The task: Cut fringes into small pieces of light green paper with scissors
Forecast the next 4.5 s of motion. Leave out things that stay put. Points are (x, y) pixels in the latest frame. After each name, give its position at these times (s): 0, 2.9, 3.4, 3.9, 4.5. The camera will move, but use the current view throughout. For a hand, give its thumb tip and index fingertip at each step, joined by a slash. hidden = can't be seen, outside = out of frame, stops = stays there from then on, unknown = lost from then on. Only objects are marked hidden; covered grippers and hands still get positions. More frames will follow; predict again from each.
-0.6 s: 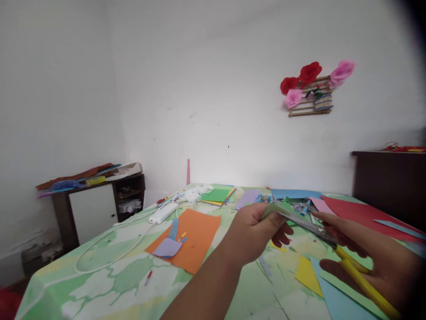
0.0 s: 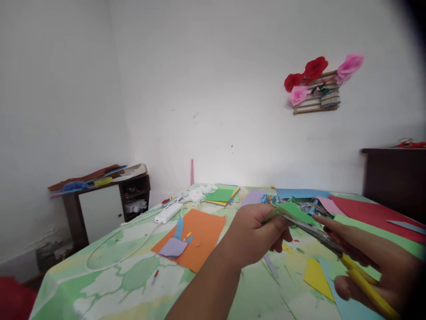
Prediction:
scissors with yellow and red handles: (336, 250) (373, 231) (345, 237) (329, 241) (331, 234)
small light green paper piece: (276, 213) (328, 230) (285, 212) (256, 202) (255, 212)
left hand: (288, 218)/(287, 240) (273, 212)/(271, 212) (282, 212)/(282, 214) (253, 196)/(254, 194) (257, 205)/(249, 201)
right hand: (327, 268)/(316, 221) (334, 226)/(329, 222) (307, 236)/(309, 219) (310, 251)/(315, 209) (314, 245)/(325, 202)

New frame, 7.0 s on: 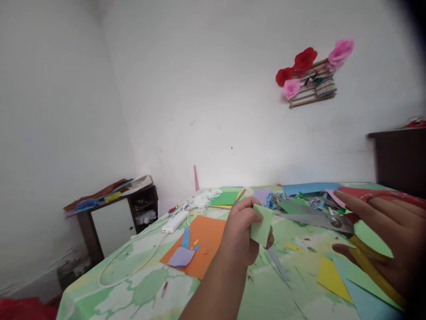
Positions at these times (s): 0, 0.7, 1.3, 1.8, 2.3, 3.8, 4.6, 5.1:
scissors with yellow and red handles: (347, 227) (345, 227) (343, 228) (342, 228) (338, 226) (335, 228) (364, 218) (355, 233)
small light green paper piece: (261, 225) (259, 224) (260, 223) (262, 226) (287, 228) (288, 233) (301, 241) (320, 269)
left hand: (262, 218)/(258, 214) (263, 218)/(255, 215) (263, 218)/(256, 213) (263, 219)/(260, 216) (289, 210)/(284, 214) (302, 219)/(305, 241) (327, 239)/(318, 251) (336, 245)/(339, 284)

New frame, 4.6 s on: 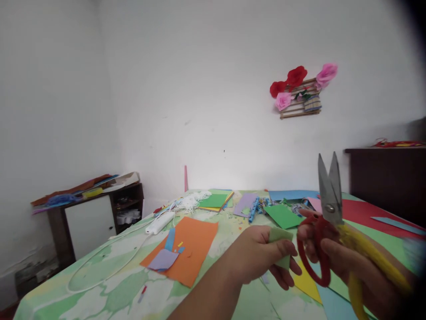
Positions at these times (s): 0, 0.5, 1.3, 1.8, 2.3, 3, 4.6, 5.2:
scissors with yellow and red handles: (336, 227) (328, 240) (322, 234) (338, 247) (319, 236) (310, 250) (316, 260) (314, 261)
small light green paper piece: (282, 246) (296, 273) (300, 261) (303, 274) (273, 228) (260, 226) (261, 233) (259, 233)
left hand: (304, 245)/(295, 256) (310, 251)/(311, 287) (294, 232)/(310, 269) (308, 259)/(311, 268) (282, 222)/(275, 221) (268, 238)/(278, 241) (272, 244)/(277, 254) (272, 245)/(279, 254)
right hand: (314, 237)/(304, 230) (291, 249)/(294, 222) (295, 248)/(293, 219) (305, 254)/(296, 221) (298, 245)/(300, 213) (300, 265)/(295, 220) (304, 292)/(292, 224) (300, 291)/(289, 228)

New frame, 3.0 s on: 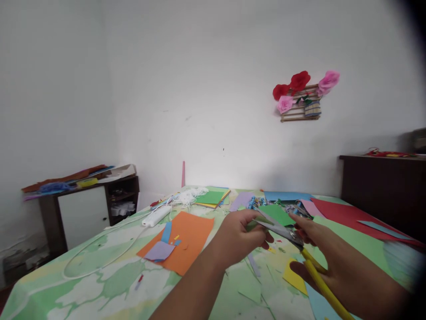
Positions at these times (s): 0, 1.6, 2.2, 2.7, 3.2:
scissors with yellow and red handles: (300, 245) (305, 254) (303, 255) (301, 250) (299, 248)
left hand: (263, 233)/(272, 235) (267, 238)/(272, 247) (267, 239)/(273, 247) (271, 238)/(276, 244) (270, 229)/(270, 242)
right hand: (290, 258)/(288, 218) (292, 281)/(286, 222) (288, 281)/(283, 225) (287, 276)/(286, 230) (288, 268)/(284, 221)

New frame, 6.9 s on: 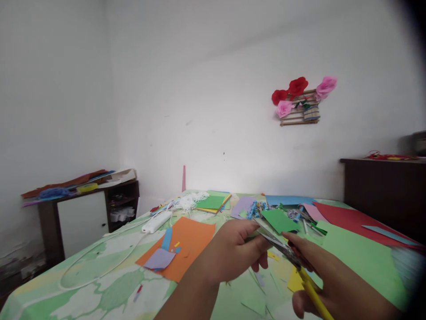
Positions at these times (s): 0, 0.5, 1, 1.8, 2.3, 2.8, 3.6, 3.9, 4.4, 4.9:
scissors with yellow and red handles: (297, 263) (297, 263) (304, 260) (304, 262) (304, 261) (303, 259) (303, 259) (304, 261) (308, 257) (307, 259)
left hand: (270, 240)/(265, 255) (273, 240)/(267, 255) (269, 237)/(266, 249) (256, 245)/(271, 259) (274, 248)/(271, 260) (268, 236)/(264, 249) (267, 240)/(273, 254) (275, 241)/(271, 254) (268, 234)/(273, 243) (272, 236)/(277, 247)
right hand: (292, 295)/(281, 238) (295, 295)/(281, 236) (297, 279)/(287, 226) (294, 286)/(286, 232) unknown

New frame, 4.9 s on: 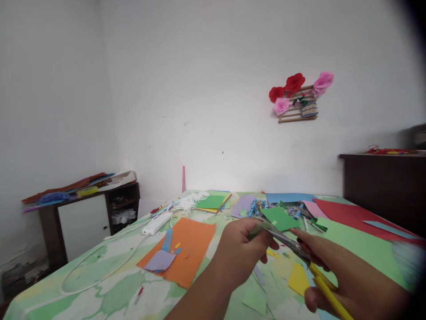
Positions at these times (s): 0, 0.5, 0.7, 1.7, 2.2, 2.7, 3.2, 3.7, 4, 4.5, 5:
scissors with yellow and red handles: (306, 257) (304, 256) (306, 256) (309, 261) (307, 262) (312, 263) (314, 264) (312, 262) (315, 264) (314, 265) (317, 273)
small light green paper piece: (259, 228) (258, 225) (259, 227) (260, 230) (257, 235) (258, 238) (260, 231) (258, 235) (256, 236) (257, 228) (257, 240)
left hand: (269, 235)/(275, 246) (269, 233)/(270, 246) (272, 230)/(270, 248) (270, 242)/(271, 258) (263, 247)/(266, 262) (275, 247)/(268, 264) (263, 247)/(267, 257) (268, 246)/(267, 265) (274, 246)/(272, 260) (260, 242)/(264, 254) (259, 252)/(262, 273)
right hand: (304, 285)/(288, 240) (300, 276)/(288, 240) (298, 271)/(290, 238) (309, 293)/(288, 232) (303, 289)/(286, 232) (305, 283)/(290, 238) (310, 286)/(302, 231) (308, 282)/(299, 234) (312, 284)/(298, 235) (304, 277)/(290, 224) (315, 302)/(298, 236)

